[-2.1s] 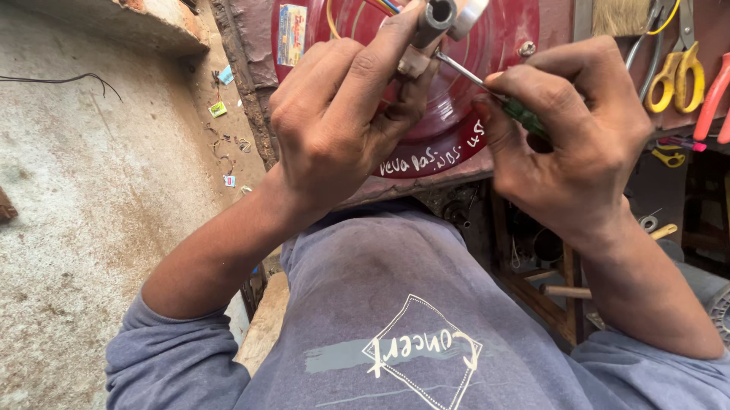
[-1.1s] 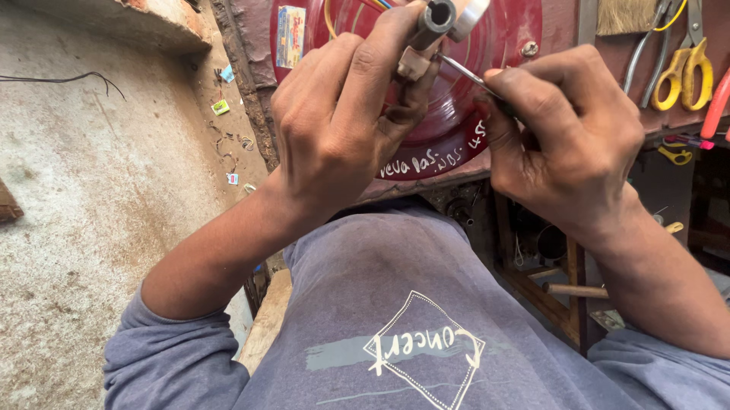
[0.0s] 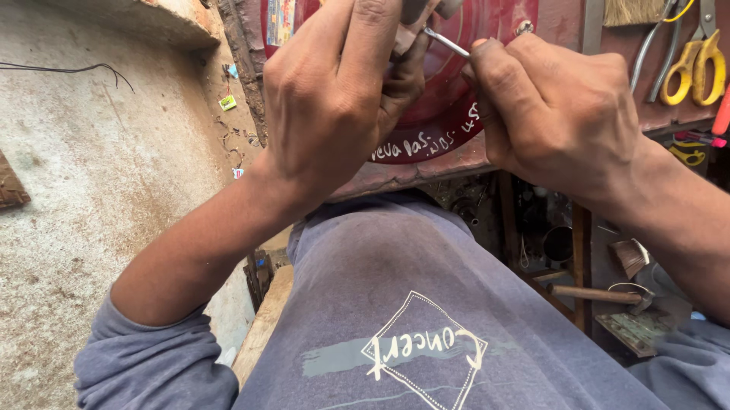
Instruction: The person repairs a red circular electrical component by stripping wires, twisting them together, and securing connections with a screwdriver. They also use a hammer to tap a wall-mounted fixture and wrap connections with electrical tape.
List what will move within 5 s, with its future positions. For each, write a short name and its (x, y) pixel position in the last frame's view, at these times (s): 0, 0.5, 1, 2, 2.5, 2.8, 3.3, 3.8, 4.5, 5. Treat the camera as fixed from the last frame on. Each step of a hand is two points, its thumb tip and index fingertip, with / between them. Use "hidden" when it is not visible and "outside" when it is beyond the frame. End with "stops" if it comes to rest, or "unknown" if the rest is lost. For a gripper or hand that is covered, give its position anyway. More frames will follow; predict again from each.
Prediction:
small green-handled screwdriver: (463, 52) (451, 51) (584, 78) hidden hidden (598, 127) stops
red round fan motor with wires: (420, 48) (405, 49) (431, 80) (527, 88) (492, 47) stops
left hand: (392, 55)/outside (396, 45)/outside (485, 43)/(434, 49) (497, 123)/(506, 88) (542, 128)/(589, 100) (538, 147)/(550, 125) (536, 146)/(582, 120) (563, 140)/(595, 119) (553, 129)/(597, 116) (553, 137)/(590, 114)
right hand: (478, 66)/(479, 45) (467, 64)/(465, 80) (571, 75)/(592, 51) (554, 105)/(584, 84) (570, 152)/(595, 137) (619, 159)/(654, 136) (619, 112)/(631, 115) (610, 134)/(620, 131) (648, 127)/(616, 137) (603, 123)/(636, 112)

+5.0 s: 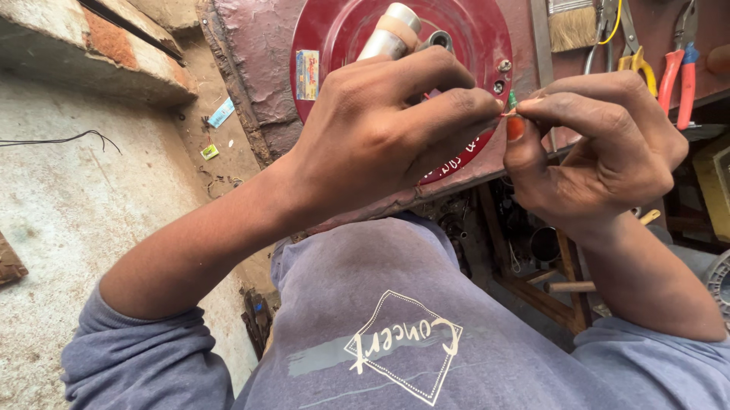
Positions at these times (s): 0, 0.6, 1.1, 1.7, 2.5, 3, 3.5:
left hand: (469, 127)/(488, 102) (460, 132)/(488, 110) (467, 142)/(487, 113) (398, 177)/(398, 139) (367, 152)/(382, 146) (367, 166)/(379, 152) (385, 85)/(352, 69)
right hand: (517, 111)/(537, 96) (514, 135)/(520, 107) (507, 136)/(515, 117) (431, 132)/(449, 115) (644, 96)/(635, 80) (419, 135)/(435, 116) (408, 160)/(427, 147)

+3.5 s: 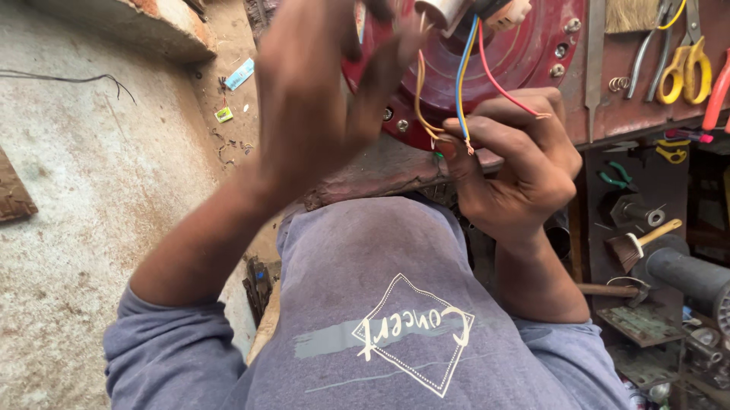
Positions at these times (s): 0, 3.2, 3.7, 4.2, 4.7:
white capacitor with two leads: hidden hidden (620, 264) (510, 210) (493, 196)

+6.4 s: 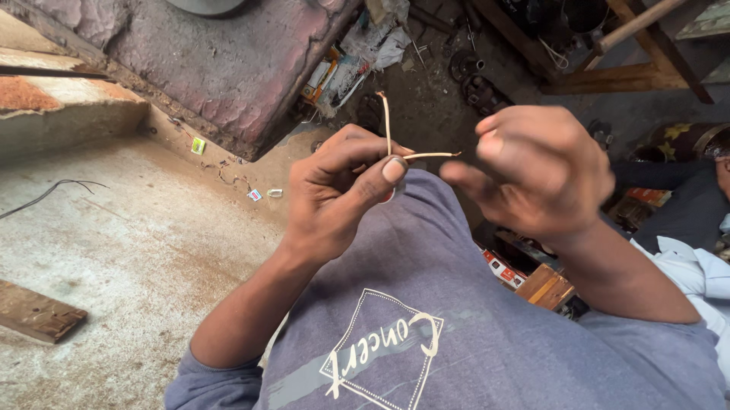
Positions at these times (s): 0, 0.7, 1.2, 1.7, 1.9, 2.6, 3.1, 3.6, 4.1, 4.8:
white capacitor with two leads: (389, 177) (407, 201) (404, 192) (411, 173) (411, 160) (402, 179) (327, 109) (298, 124) (204, 247) (102, 276)
left hand: (395, 167)/(405, 154) (409, 212)/(418, 195) (416, 200)/(422, 188) (416, 179)/(424, 170) (414, 166)/(422, 153) (406, 193)/(413, 179) (350, 143)/(341, 122) (303, 159)/(286, 141) (224, 264)/(186, 265) outside
right hand: (455, 159)/(482, 146) (464, 186)/(458, 169) (479, 161)/(499, 142) (522, 121)/(498, 138) (468, 177)/(489, 144) (489, 130)/(477, 150) (375, 139)/(364, 123) (341, 130)/(335, 119) (230, 237)/(219, 227) (19, 260)/(14, 251)

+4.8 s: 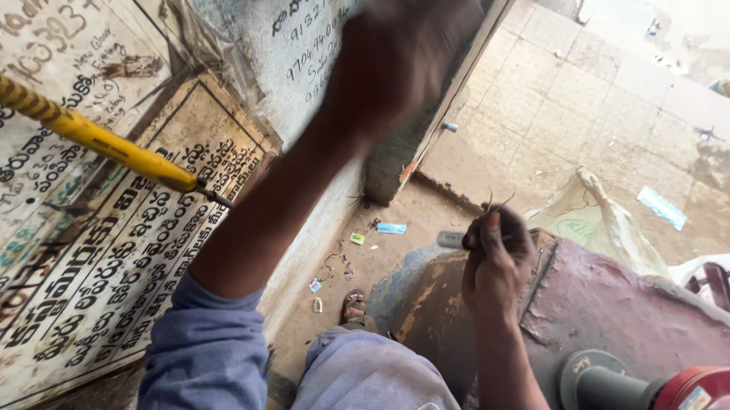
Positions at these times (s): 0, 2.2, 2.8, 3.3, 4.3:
white capacitor with two leads: (454, 240) hidden outside (423, 48) hidden
thin black twin wire: hidden (449, 136) (425, 155) (405, 170) hidden
left hand: (464, 24)/outside outside outside (421, 1)/outside outside
right hand: (495, 216)/(493, 208) outside outside outside outside

